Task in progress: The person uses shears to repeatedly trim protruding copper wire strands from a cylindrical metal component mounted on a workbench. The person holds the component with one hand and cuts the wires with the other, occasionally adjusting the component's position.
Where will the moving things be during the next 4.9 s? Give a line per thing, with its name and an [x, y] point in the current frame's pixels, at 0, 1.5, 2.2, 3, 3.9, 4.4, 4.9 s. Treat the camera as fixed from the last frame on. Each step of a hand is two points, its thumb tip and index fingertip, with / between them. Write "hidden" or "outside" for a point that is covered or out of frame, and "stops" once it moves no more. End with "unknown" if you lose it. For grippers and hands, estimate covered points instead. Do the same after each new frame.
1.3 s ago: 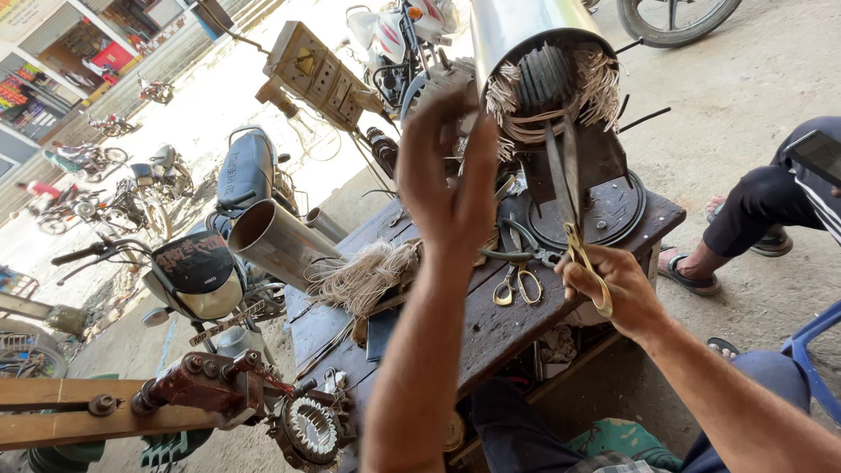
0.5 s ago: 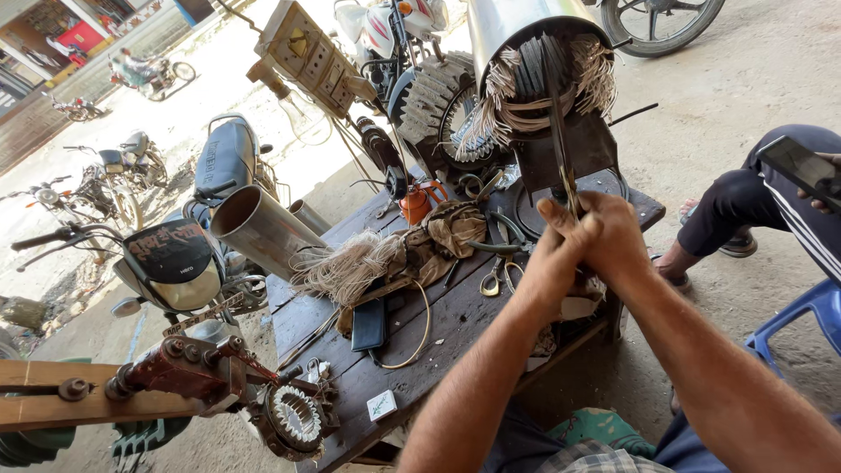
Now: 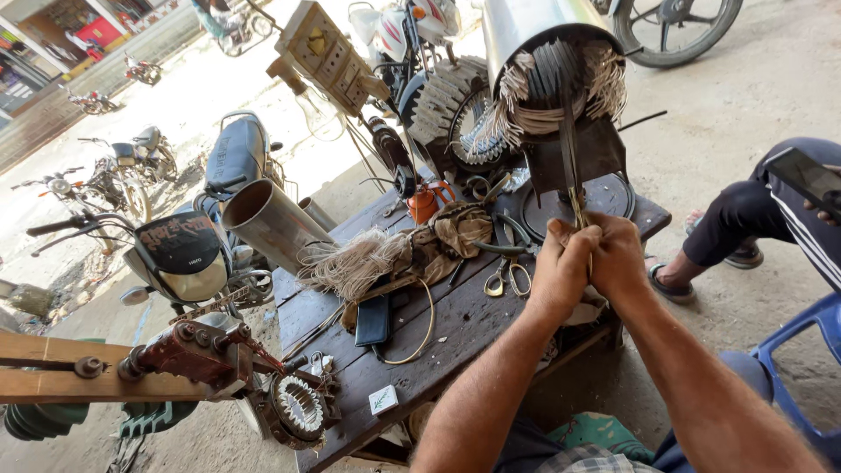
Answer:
large brass-handled shears: [577, 200] [587, 202] [583, 198] [574, 182] [573, 171] [580, 176] [570, 198]
left hand: [588, 231]/[588, 229] [616, 253]/[587, 237] [588, 235]/[562, 213] [538, 152]/[531, 102] [547, 160]/[542, 106] [552, 159]/[543, 115] [546, 156]/[537, 125]
right hand: [557, 223]/[565, 226] [568, 229]/[579, 248] [569, 233]/[568, 241] [552, 209]/[560, 223] [546, 203]/[552, 213] [569, 215]/[579, 228] [552, 238]/[572, 247]

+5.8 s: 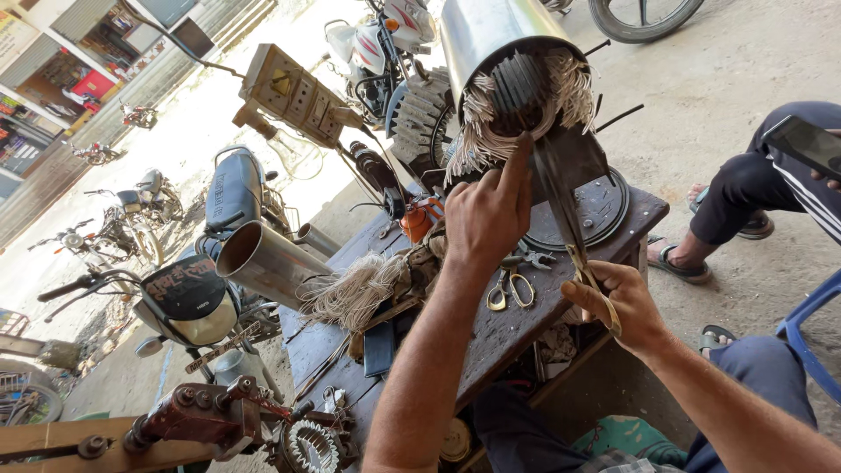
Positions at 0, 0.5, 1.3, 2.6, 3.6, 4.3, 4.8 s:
large brass-handled shears: [576, 250] [566, 243] [556, 174] [574, 196] [568, 171] [578, 190] [565, 160]
left hand: [524, 178]/[518, 131] [509, 166]/[494, 125] [557, 229]/[509, 206] [609, 236]/[592, 217] [601, 218]/[583, 202] [612, 238]/[591, 221] [602, 204]/[567, 199]
right hand: [567, 289]/[578, 303] [557, 279]/[564, 292] [539, 204]/[562, 222] [558, 224]/[576, 239] [554, 207]/[567, 213] [566, 228]/[578, 234] [553, 196]/[567, 207]

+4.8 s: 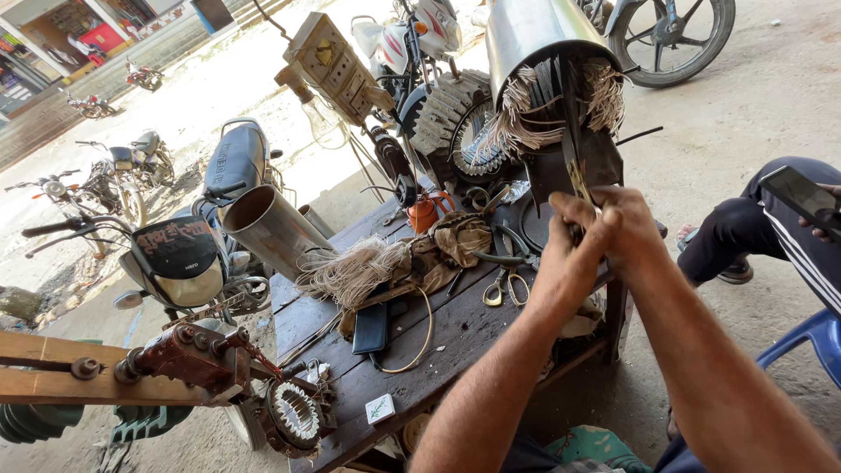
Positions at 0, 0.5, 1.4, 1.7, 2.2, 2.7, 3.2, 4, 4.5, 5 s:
large brass-handled shears: [577, 173] [580, 222] [581, 170] [577, 137] [586, 216] [575, 180] [570, 215] [604, 238] [586, 264] [607, 230]
left hand: [608, 216]/[572, 212] [602, 269]/[579, 254] [627, 239]/[573, 227] [587, 196]/[571, 161] [549, 191]/[552, 171] [541, 199]/[548, 186] [529, 196]/[547, 163] [520, 180]/[541, 151] [529, 174]/[535, 142] [495, 167]/[499, 151]
right hand: [561, 205]/[571, 220] [559, 252]/[568, 258] [589, 189]/[588, 216] [579, 230]/[567, 228] [586, 251]/[584, 258] [562, 209]/[566, 222] [560, 250]/[572, 264] [594, 266]/[603, 279] [569, 301]/[582, 306] [593, 259]/[605, 279]

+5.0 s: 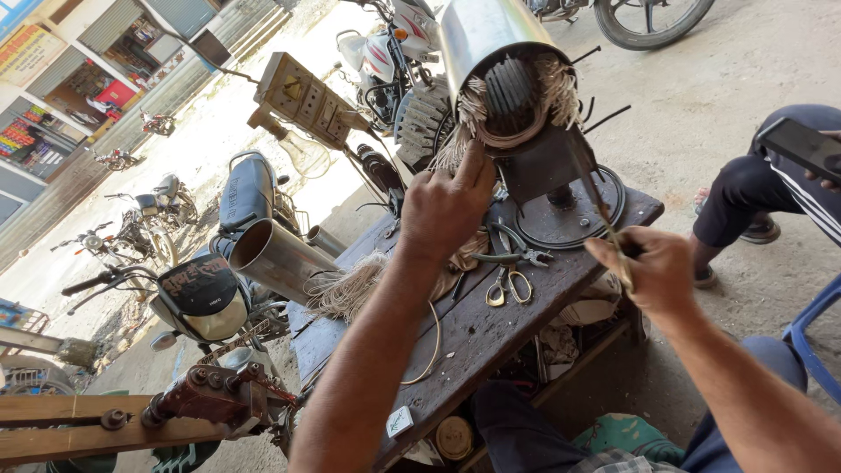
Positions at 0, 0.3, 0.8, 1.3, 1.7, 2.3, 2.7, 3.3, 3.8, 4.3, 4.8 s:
large brass-handled shears: [603, 213] [588, 245] [577, 256] [583, 234] [571, 234] [575, 206] [571, 191] [572, 195] [588, 215] [575, 200] [573, 191]
left hand: [478, 168]/[479, 152] [513, 201]/[523, 182] [525, 199]/[499, 189] [531, 197]/[508, 180] [531, 203]/[509, 177] [578, 255]/[568, 231] [597, 239]/[585, 220] [603, 242]/[602, 222] [619, 258]/[607, 248] [609, 252]/[589, 231] [606, 235]/[584, 221]
right hand: [593, 244]/[610, 262] [578, 283]/[583, 293] [589, 283]/[579, 304] [583, 263]/[582, 280] [549, 264]/[566, 262] [558, 240]/[575, 243] [550, 222]/[573, 220] [552, 228]/[578, 227] [574, 249]/[599, 257] [557, 235]/[582, 239] [556, 225]/[577, 229]

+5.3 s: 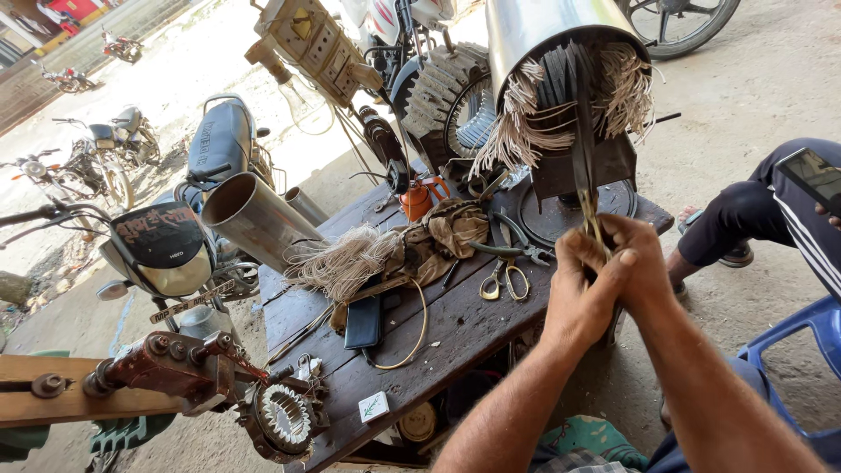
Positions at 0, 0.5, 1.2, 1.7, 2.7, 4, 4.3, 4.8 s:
large brass-handled shears: [589, 204] [591, 219] [586, 221] [580, 190] [651, 280] [622, 117] [634, 117] [636, 112]
left hand: [622, 257]/[583, 235] [624, 275]/[593, 254] [619, 276]/[594, 261] [617, 242]/[583, 229] [579, 169]/[556, 111] [582, 238]/[585, 188] [618, 218]/[602, 184] [677, 223]/[661, 185]
right hand: [567, 239]/[579, 242] [570, 256]/[582, 262] [568, 261]/[579, 266] [564, 228]/[571, 234] [607, 311]/[619, 317] [589, 158]/[615, 180] [605, 158]/[623, 173] [618, 155]/[616, 158]

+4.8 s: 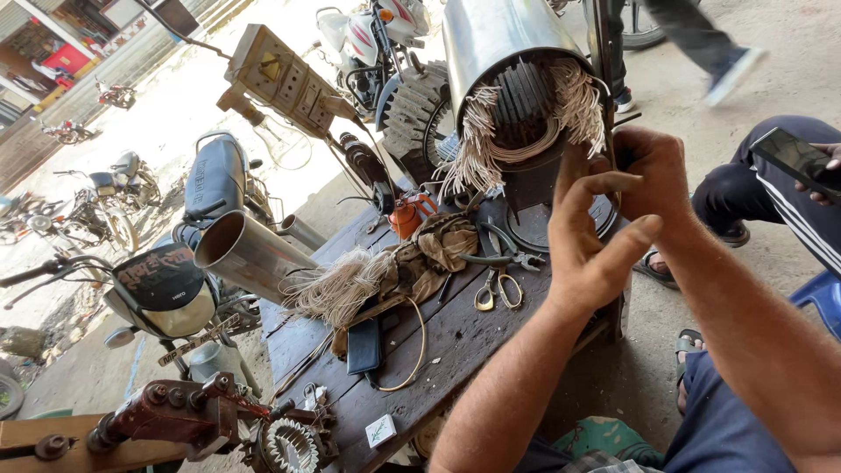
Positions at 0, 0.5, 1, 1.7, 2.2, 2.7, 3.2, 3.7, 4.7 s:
large brass-handled shears: [606, 112] [644, 221] [587, 264] [594, 265] [572, 231] [563, 213] [558, 192] [566, 211] [571, 225]
left hand: [652, 219]/[634, 182] [548, 246]/[544, 229] [530, 213]/[496, 180] [526, 202]/[519, 202] [528, 203]/[519, 199] [534, 243]/[548, 231] [585, 237]/[586, 215] [594, 268]/[584, 242] [606, 275]/[578, 258]
right hand: [594, 155]/[593, 157] [621, 264]/[626, 267] [585, 306]/[584, 310] [633, 294]/[604, 326] [554, 263]/[566, 263] [545, 242]/[559, 244] [532, 226]/[565, 231] [542, 246]/[566, 253] [554, 265]/[570, 265]

